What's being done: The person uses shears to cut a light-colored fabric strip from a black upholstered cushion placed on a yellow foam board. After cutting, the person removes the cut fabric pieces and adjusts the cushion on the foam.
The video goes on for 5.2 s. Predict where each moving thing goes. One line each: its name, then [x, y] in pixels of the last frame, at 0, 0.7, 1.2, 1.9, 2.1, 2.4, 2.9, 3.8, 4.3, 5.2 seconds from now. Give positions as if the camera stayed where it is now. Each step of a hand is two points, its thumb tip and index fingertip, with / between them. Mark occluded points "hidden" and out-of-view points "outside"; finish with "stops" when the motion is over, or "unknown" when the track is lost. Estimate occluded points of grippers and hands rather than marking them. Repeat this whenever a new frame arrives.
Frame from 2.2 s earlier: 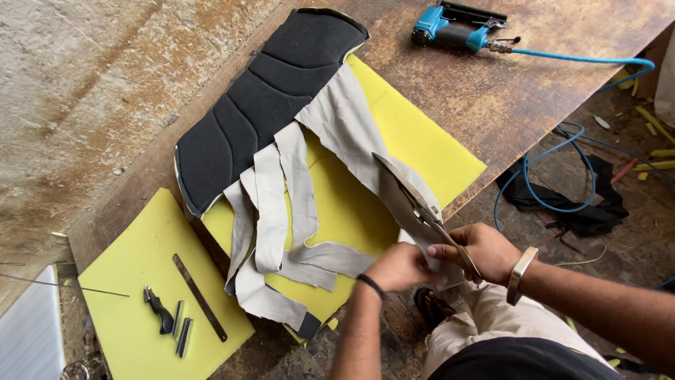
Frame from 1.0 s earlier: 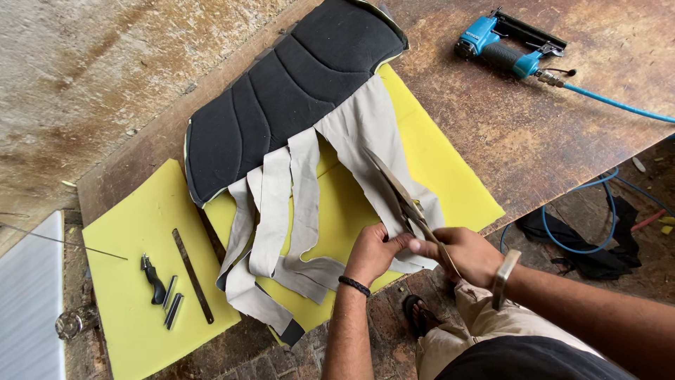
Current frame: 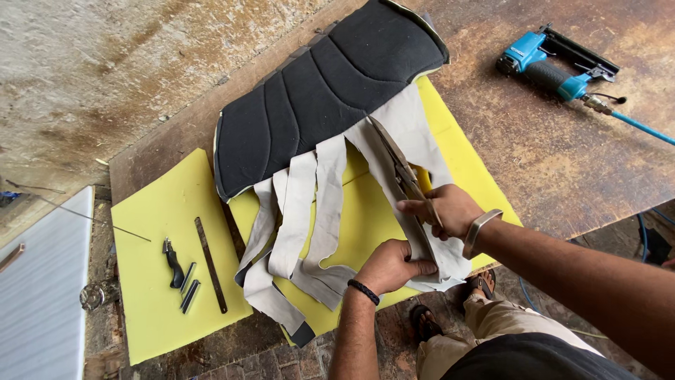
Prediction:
large metal shears: [406, 175] [412, 169] [423, 187] [550, 346] [560, 376] [540, 344] [540, 328] [499, 275] [495, 268] [473, 244]
black cushion cover with fabric strips: [320, 98] [322, 99] [317, 109] [341, 118] [336, 115] [346, 133] [351, 129] [345, 123] [332, 92] [335, 88]
left hand: [433, 268]/[425, 263] [425, 273]/[394, 278] [332, 243]/[306, 230] [483, 294]/[480, 272] [477, 281]/[474, 271] [494, 285]/[491, 280] [503, 292]/[499, 286] [506, 310]/[497, 301] [462, 221]/[460, 209] [457, 241]/[457, 234]
right hand: [399, 207]/[421, 223] [409, 202]/[433, 219] [420, 225]/[439, 238] outside outside outside [543, 373]/[550, 379] [507, 316]/[512, 314] [497, 310]/[503, 329] [466, 278]/[469, 290]

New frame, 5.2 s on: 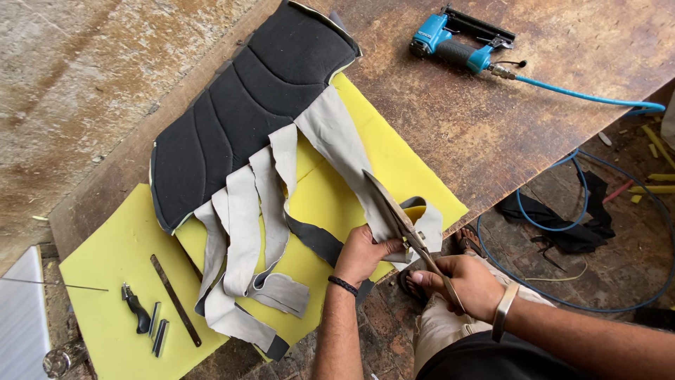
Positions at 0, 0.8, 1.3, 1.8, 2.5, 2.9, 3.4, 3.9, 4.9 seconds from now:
large metal shears: [413, 239] [381, 200] [369, 183] [356, 165] [354, 159] [351, 156] [361, 161] [369, 155] [427, 110]
black cushion cover with fabric strips: [247, 111] [243, 116] [243, 116] [242, 115] [243, 123] stops
left hand: [399, 238]/[399, 231] [396, 247]/[392, 246] [407, 257]/[396, 252] [412, 260]/[382, 262] [318, 152]/[304, 155] [331, 141]/[334, 150] [336, 148]/[338, 156] [334, 150]/[336, 155] [343, 199]/[330, 201]
right hand: [409, 275]/[419, 283] [379, 233]/[396, 246] [369, 209]/[392, 227] [360, 194]/[385, 206] [365, 192]/[391, 207] [368, 194]/[392, 210] [372, 199]/[396, 205] [386, 195]/[407, 199] [436, 135]/[435, 130]

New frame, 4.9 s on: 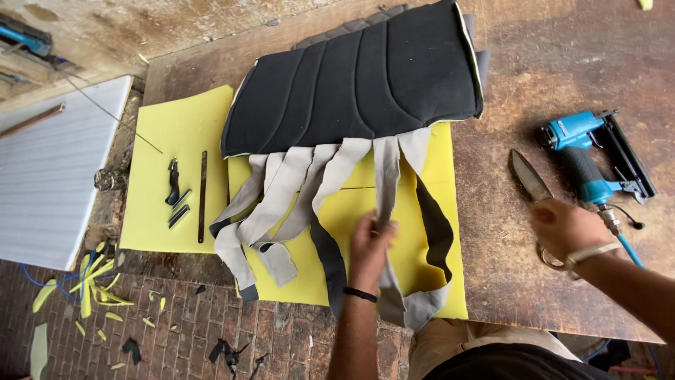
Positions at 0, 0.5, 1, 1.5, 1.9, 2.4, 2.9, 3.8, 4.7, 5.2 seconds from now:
large metal shears: [541, 196] [601, 214] stops
black cushion cover with fabric strips: [356, 97] [341, 86] [347, 94] [346, 94] [335, 81] [362, 67] [369, 69] [357, 71] [352, 68] [266, 54]
left hand: [394, 224]/[383, 212] [276, 184]/[225, 165] [310, 183]/[278, 165] [317, 195]/[301, 191] [259, 128]/[302, 128] [228, 38]/[294, 57] [311, 80]/[304, 58] [364, 138]/[369, 102] [244, 117]/[241, 106] [65, 90]/[49, 79]
right hand: [529, 219]/[532, 210] [383, 150]/[406, 155] [339, 165]/[368, 170] [339, 162]/[350, 174] [333, 130]/[339, 132] [404, 19]/[423, 37] [429, 37]/[428, 58] [423, 28]/[417, 55] [427, 87]/[427, 75] unknown

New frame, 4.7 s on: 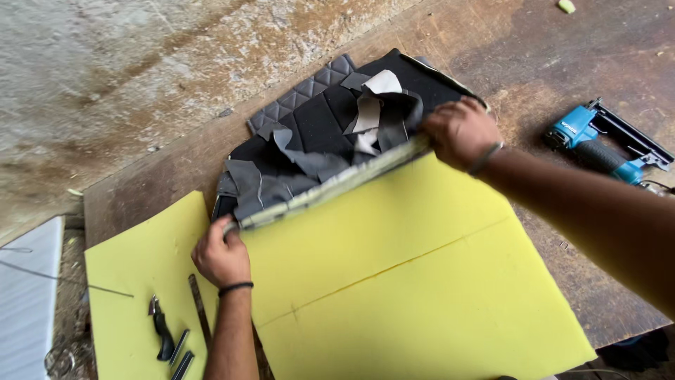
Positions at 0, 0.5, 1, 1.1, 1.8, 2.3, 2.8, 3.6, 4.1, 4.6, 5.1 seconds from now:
black cushion cover with fabric strips: [343, 142] [279, 158] outside outside outside outside outside [467, 364] [459, 345] [441, 364] [412, 372]
left hand: [232, 230]/[226, 219] outside outside outside outside outside outside [288, 328]/[281, 319] [301, 308]/[290, 297] [296, 312]/[285, 300] [279, 331]/[268, 309]

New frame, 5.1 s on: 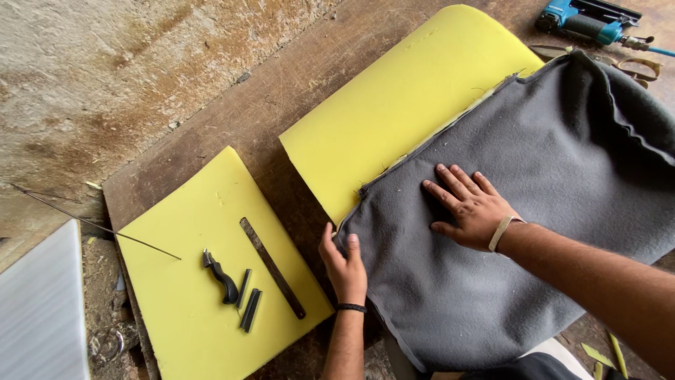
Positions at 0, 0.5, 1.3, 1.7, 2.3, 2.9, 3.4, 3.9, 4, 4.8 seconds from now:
black cushion cover with fabric strips: [501, 216] [504, 218] [542, 198] [556, 178] [563, 183] [536, 203] [512, 129] [412, 9] [420, 50] [418, 92]
left hand: [353, 232]/[333, 221] [342, 225]/[331, 224] [461, 133]/[445, 121] [453, 142]/[441, 140] [465, 153]/[450, 142] [427, 169]/[413, 153] [265, 195]/[241, 206] [278, 203]/[291, 181] [328, 218]/[338, 202] [339, 195]/[326, 191]
right hand: [435, 225]/[424, 180] [439, 230]/[431, 180] [543, 83]/[543, 77] [540, 96]/[536, 92] [563, 105]/[553, 96] [532, 109]/[520, 98] outside outside [551, 39]/[549, 35] [517, 79]/[517, 75]

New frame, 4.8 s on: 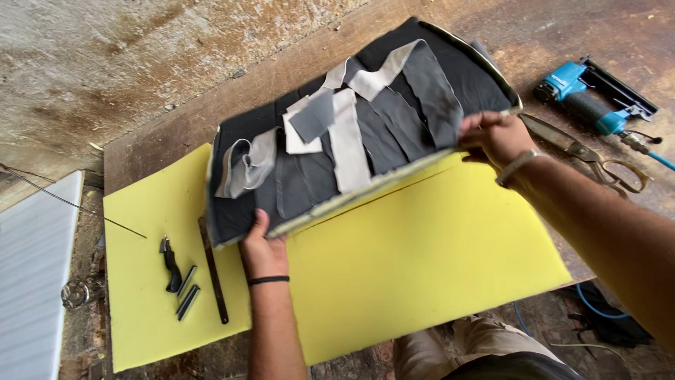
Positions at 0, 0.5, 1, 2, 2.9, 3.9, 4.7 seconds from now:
left hand: [265, 215]/[263, 207] [281, 227]/[283, 226] [358, 228]/[342, 229] [409, 170]/[412, 159] [398, 167]/[409, 136] [396, 167]/[409, 136] [408, 160]/[416, 135]
right hand: [464, 136]/[463, 132] [469, 161]/[469, 156] [458, 152]/[461, 148] [471, 129]/[499, 105] [473, 134]/[500, 109] [475, 137]/[494, 119] [491, 124]/[509, 114]

